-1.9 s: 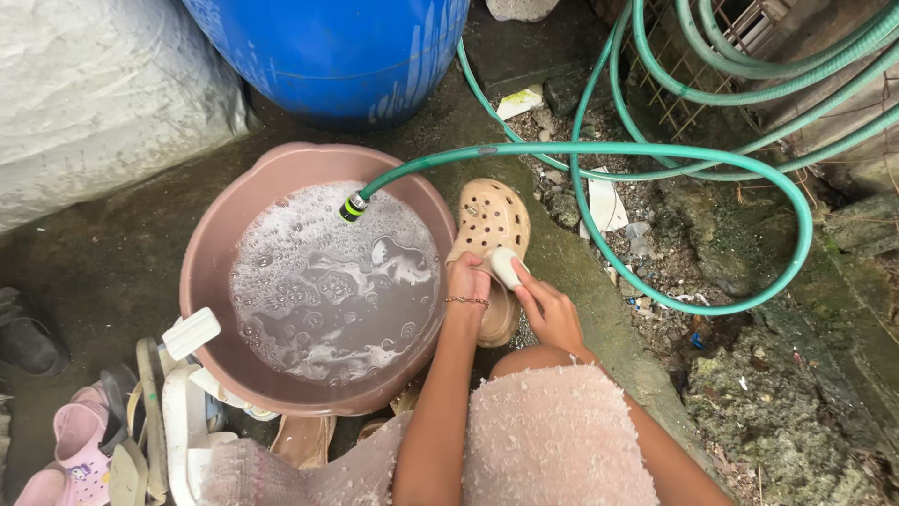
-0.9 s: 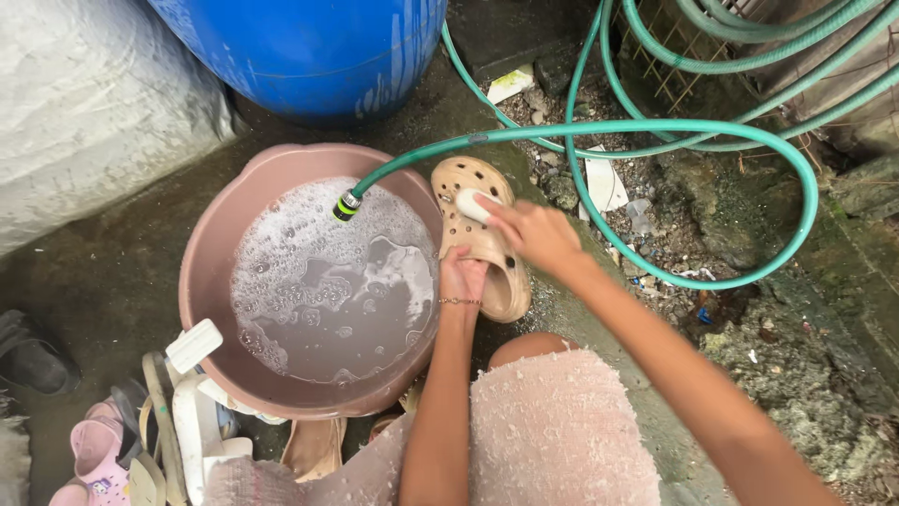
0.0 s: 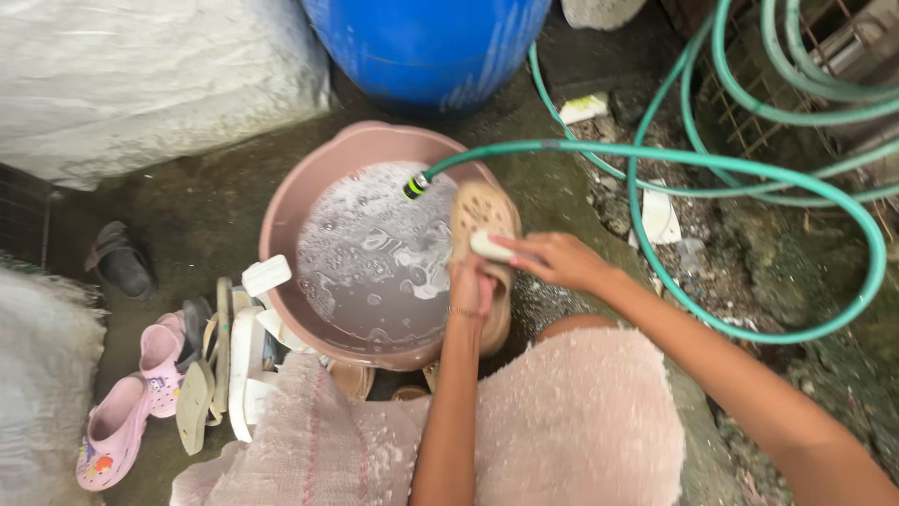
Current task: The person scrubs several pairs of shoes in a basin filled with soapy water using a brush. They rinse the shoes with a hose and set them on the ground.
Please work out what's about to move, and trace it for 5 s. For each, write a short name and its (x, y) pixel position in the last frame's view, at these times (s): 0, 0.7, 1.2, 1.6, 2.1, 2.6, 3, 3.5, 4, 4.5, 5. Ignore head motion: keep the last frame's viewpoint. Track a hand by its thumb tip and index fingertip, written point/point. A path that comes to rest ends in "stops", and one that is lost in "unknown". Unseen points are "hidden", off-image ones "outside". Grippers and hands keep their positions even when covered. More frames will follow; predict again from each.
beige perforated clog: (483, 264) (492, 285) (497, 286) (504, 288) (503, 292) (504, 287) (505, 286) (494, 280) (503, 290) (504, 286) (504, 277)
white scrub brush: (493, 247) (500, 221) (511, 267) (513, 241) (541, 236) (501, 271) (548, 216) (516, 227) (550, 230) (542, 268) (533, 256)
left hand: (482, 250)/(484, 240) (487, 280)/(490, 264) (502, 277)/(510, 265) (524, 280)/(532, 272) (519, 287)/(526, 274) (517, 286)/(514, 263) (511, 284)/(515, 262) (501, 278)/(510, 279) (528, 287)/(530, 286) (522, 285)/(527, 274) (509, 275)/(514, 262)
right hand: (516, 260)/(498, 238) (510, 248)/(501, 230) (540, 276)/(527, 259) (527, 261)/(521, 254) (556, 257)/(543, 235) (531, 264)/(533, 263) (558, 240)/(550, 218) (526, 247)/(515, 220) (554, 252)/(554, 223) (552, 289)/(553, 258) (544, 275)/(542, 246)

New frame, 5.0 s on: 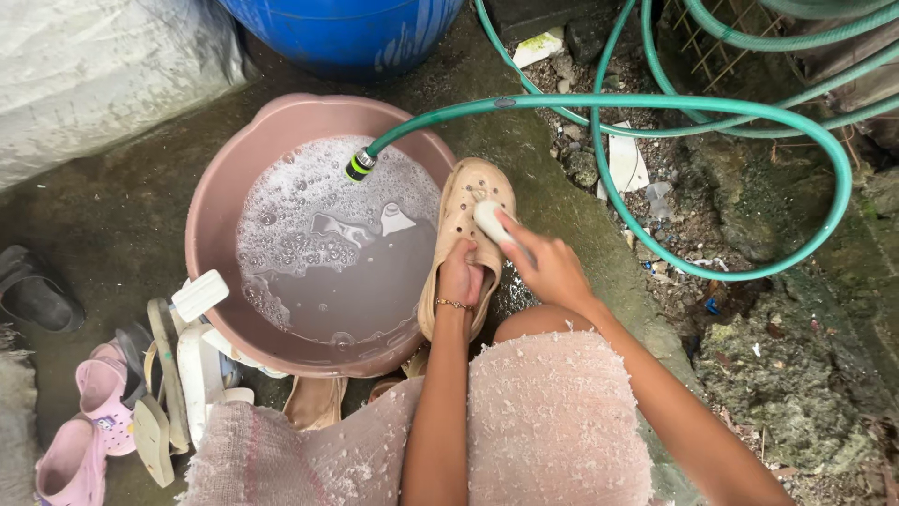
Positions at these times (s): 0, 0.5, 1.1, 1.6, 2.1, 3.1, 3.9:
white scrub brush: (493, 222) (508, 197) (516, 204) (511, 225) (490, 215) (502, 159) (490, 182)
left hand: (472, 242)/(476, 226) (474, 242)/(475, 230) (482, 242)/(488, 238) (484, 244)/(491, 236) (473, 237)/(481, 230) (475, 239)/(477, 222) (494, 240)/(505, 239)
right hand: (508, 242)/(502, 210) (518, 229)/(509, 208) (522, 231)/(516, 207) (524, 247)/(522, 219) (505, 234)/(505, 203) (503, 180)/(508, 150) (504, 208)/(496, 191)

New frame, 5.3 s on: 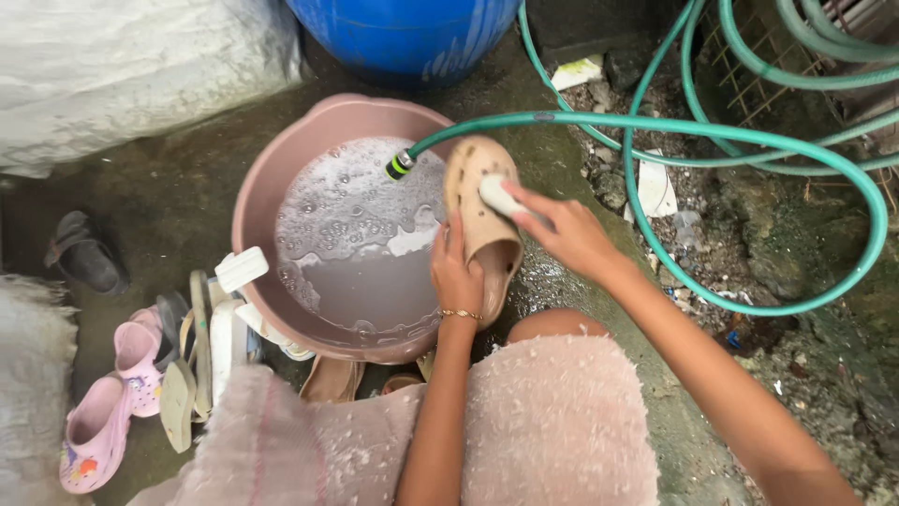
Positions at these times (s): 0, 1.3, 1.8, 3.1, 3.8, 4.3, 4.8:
beige perforated clog: (483, 228) (268, 378) (264, 377) (288, 363) stops
white scrub brush: (501, 197) (97, 345) (94, 337) hidden (353, 302) (294, 288) (136, 323)
white rectangular soap bar: (242, 268) (242, 268) (242, 268) hidden hidden (366, 259) (291, 253)
left hand: (472, 253)/(455, 207) (230, 374)/(225, 379) (225, 373)/(224, 382) (249, 366)/(253, 370) stops
right hand: (515, 214)/(507, 180) (263, 287)/(231, 266) (252, 303)/(237, 259) (383, 293)/(385, 282) (383, 266)/(385, 273) (368, 253)/(364, 241) (261, 255)/(283, 212)

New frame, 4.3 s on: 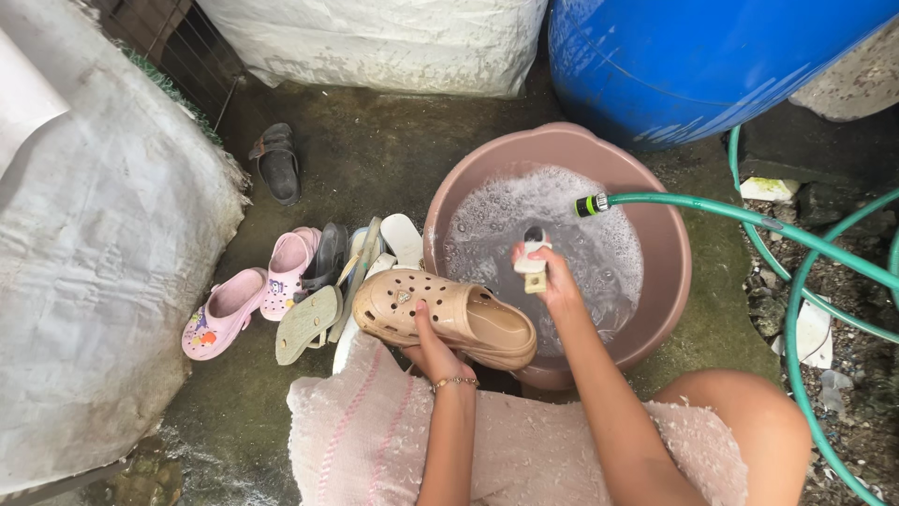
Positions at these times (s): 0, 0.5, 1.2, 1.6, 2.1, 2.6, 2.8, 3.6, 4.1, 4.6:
beige perforated clog: (442, 319) (440, 317) (441, 320) (441, 323) (443, 322) (442, 324) (446, 318) (471, 263) (486, 208) (453, 224)
white scrub brush: (534, 259) (472, 232) (420, 234) (405, 231) (437, 218) (477, 275) (477, 275) (477, 275) (477, 275) (478, 259)
white rectangular soap bar: (530, 257) (486, 222) (437, 242) (434, 255) hidden hidden hidden hidden hidden hidden
left hand: (419, 305)/(408, 307) (418, 302)/(403, 308) (416, 306)/(404, 317) (418, 306)/(409, 317) (419, 308)/(409, 318) (415, 313)/(403, 318) (425, 306)/(405, 305) (455, 245)/(439, 235) (518, 211)/(453, 153) (442, 191)/(453, 190)
right hand: (533, 253)/(530, 240) (463, 214)/(486, 185) (434, 237)/(444, 180) (424, 239)/(438, 196) (450, 228)/(459, 204) (530, 232)/(531, 246) (497, 234)/(488, 233) (483, 247)/(494, 224) (510, 202)/(497, 209) (466, 275)/(473, 254)

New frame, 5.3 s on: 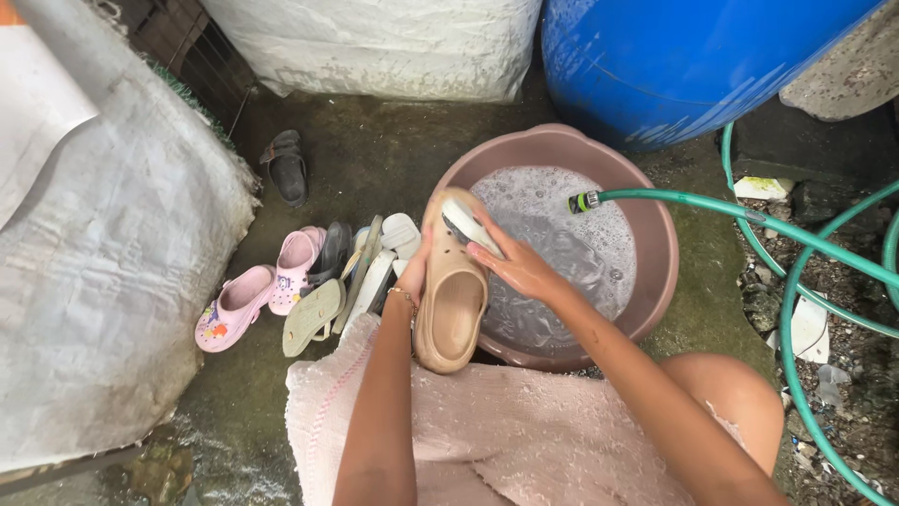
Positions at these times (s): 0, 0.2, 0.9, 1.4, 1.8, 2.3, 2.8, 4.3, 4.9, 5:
beige perforated clog: (452, 278) (450, 294) (447, 292) (474, 256) (491, 271) (484, 280) (521, 266) (549, 254) (556, 242) (554, 253)
white scrub brush: (471, 229) (475, 244) (499, 261) (580, 262) (528, 267) (537, 265) (565, 265) (607, 242) (580, 271) (580, 239)
left hand: (429, 228)/(457, 235) (419, 241)/(411, 251) (462, 249)/(471, 253) (473, 240)/(479, 234) (491, 254)/(506, 249) (484, 260)/(493, 253) (549, 233)/(540, 224) (531, 225)/(556, 221) (506, 241)/(542, 229) (513, 243)/(547, 224)
right hand: (472, 251)/(478, 211) (469, 262)/(478, 243) (493, 268)/(490, 267) (563, 276)/(569, 273) (539, 279)/(526, 252) (537, 277)/(536, 245) (570, 265)/(569, 249) (578, 256)/(599, 207) (561, 276)/(551, 248) (566, 249)/(558, 219)

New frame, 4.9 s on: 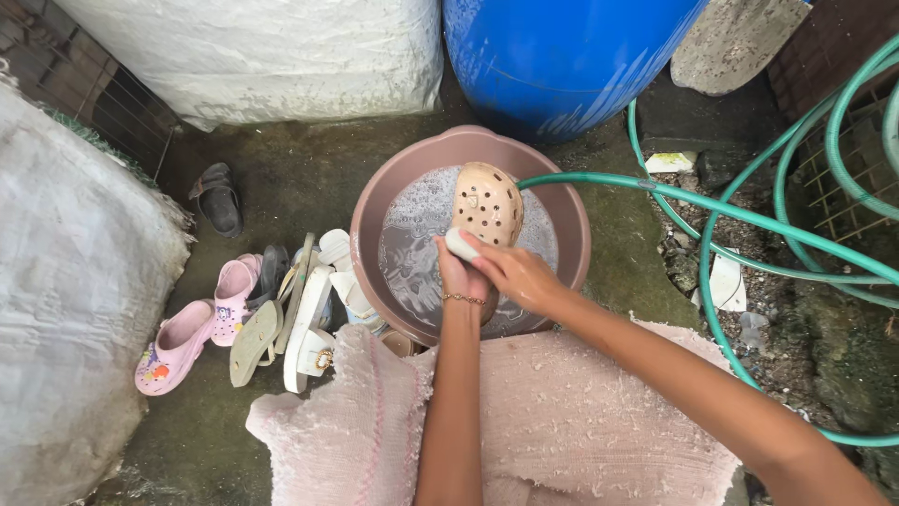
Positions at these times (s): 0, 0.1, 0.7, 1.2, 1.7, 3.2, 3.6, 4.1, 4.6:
beige perforated clog: (482, 236) (480, 246) (478, 247) (462, 236) (493, 239) (472, 228) (488, 276) (477, 282) (467, 240)
white scrub brush: (464, 246) (473, 221) (495, 210) (487, 230) (519, 180) (487, 235) (525, 227) (512, 258) (589, 215)
left hand: (435, 241)/(468, 226) (439, 241)/(470, 220) (444, 239)/(469, 216) (449, 228)/(479, 218) (467, 230)/(488, 214) (450, 237)/(477, 217) (513, 261)/(526, 256) (512, 297)/(513, 285) (505, 232)/(512, 225)
right hand: (474, 262)/(462, 237) (481, 238)/(472, 212) (503, 227)/(501, 200) (492, 237)/(493, 214) (526, 205)/(523, 170) (489, 254)/(491, 213) (528, 243)/(533, 210) (519, 269)/(510, 250) (588, 256)/(596, 229)

